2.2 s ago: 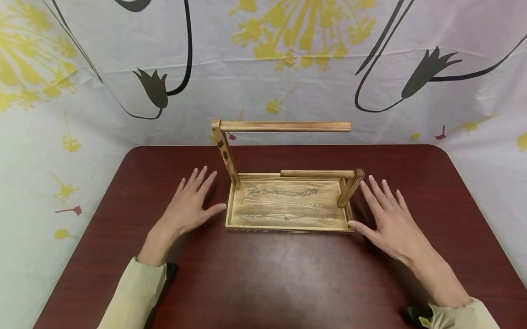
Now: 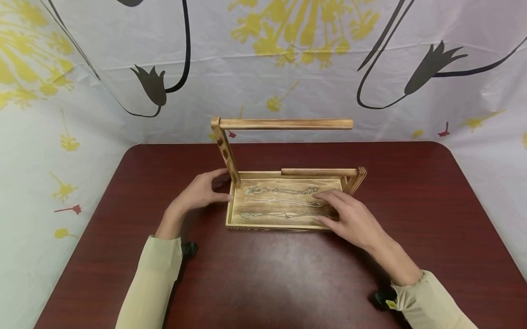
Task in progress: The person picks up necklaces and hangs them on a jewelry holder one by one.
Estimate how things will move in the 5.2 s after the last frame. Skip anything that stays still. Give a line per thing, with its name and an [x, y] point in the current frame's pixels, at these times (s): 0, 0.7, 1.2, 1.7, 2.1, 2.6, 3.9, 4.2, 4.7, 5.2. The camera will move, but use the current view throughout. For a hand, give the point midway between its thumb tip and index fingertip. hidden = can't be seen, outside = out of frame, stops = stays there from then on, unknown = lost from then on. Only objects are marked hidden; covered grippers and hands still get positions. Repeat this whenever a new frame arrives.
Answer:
thin chain necklace with small pendant: [280, 216] [280, 216] [280, 216] [280, 216] [274, 213] [275, 213] [276, 212] [278, 210] [283, 207] [288, 205]
right hand: [318, 208] [300, 209] [292, 215] [291, 217] [292, 217] [292, 216] [289, 209] [289, 207] [291, 202] [294, 198]

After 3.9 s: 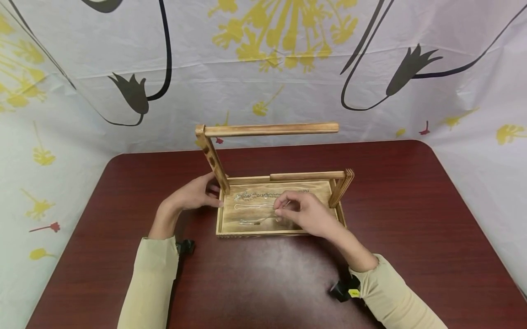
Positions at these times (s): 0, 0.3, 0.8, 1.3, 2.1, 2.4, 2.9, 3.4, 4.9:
thin chain necklace with small pendant: [265, 218] [268, 216] [272, 214] [276, 211] [287, 207] [290, 203] [300, 203] [320, 198] [364, 184]
right hand: [280, 213] [279, 211] [281, 206] [284, 203] [294, 195] [298, 193] [310, 191] [332, 186] [377, 171]

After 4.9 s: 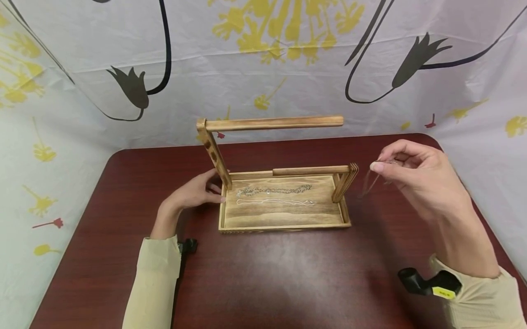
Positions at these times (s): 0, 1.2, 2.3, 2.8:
thin chain necklace with small pendant: [371, 180] [372, 159] [360, 146] [351, 143]
right hand: [383, 166] [394, 132] [377, 112] [366, 105]

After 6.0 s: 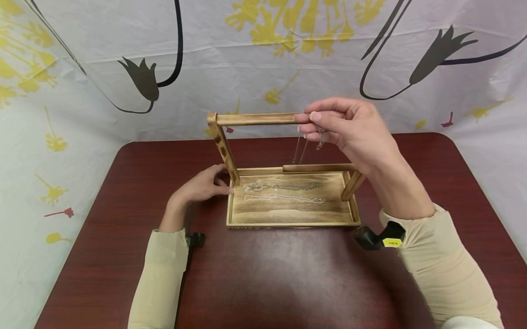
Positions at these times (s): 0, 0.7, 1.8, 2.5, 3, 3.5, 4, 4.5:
thin chain necklace with small pendant: [301, 146] [289, 147] [271, 148] [256, 150] [248, 153] stops
right hand: [313, 114] [297, 119] [267, 128] [254, 130] [245, 134] [238, 138] [235, 146] [237, 151]

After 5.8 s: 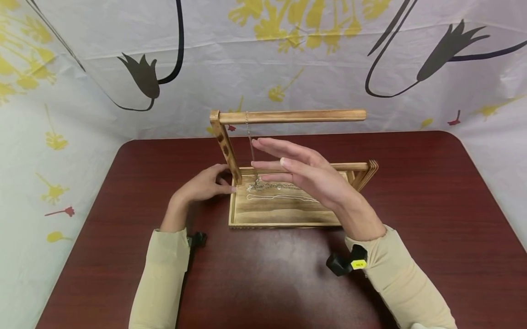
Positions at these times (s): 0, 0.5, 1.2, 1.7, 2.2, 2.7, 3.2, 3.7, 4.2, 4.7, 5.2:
right hand: [274, 150] [287, 153] [299, 164] [301, 173] [302, 182] [304, 188] [308, 190] [308, 191] [306, 192] [305, 195] [303, 196]

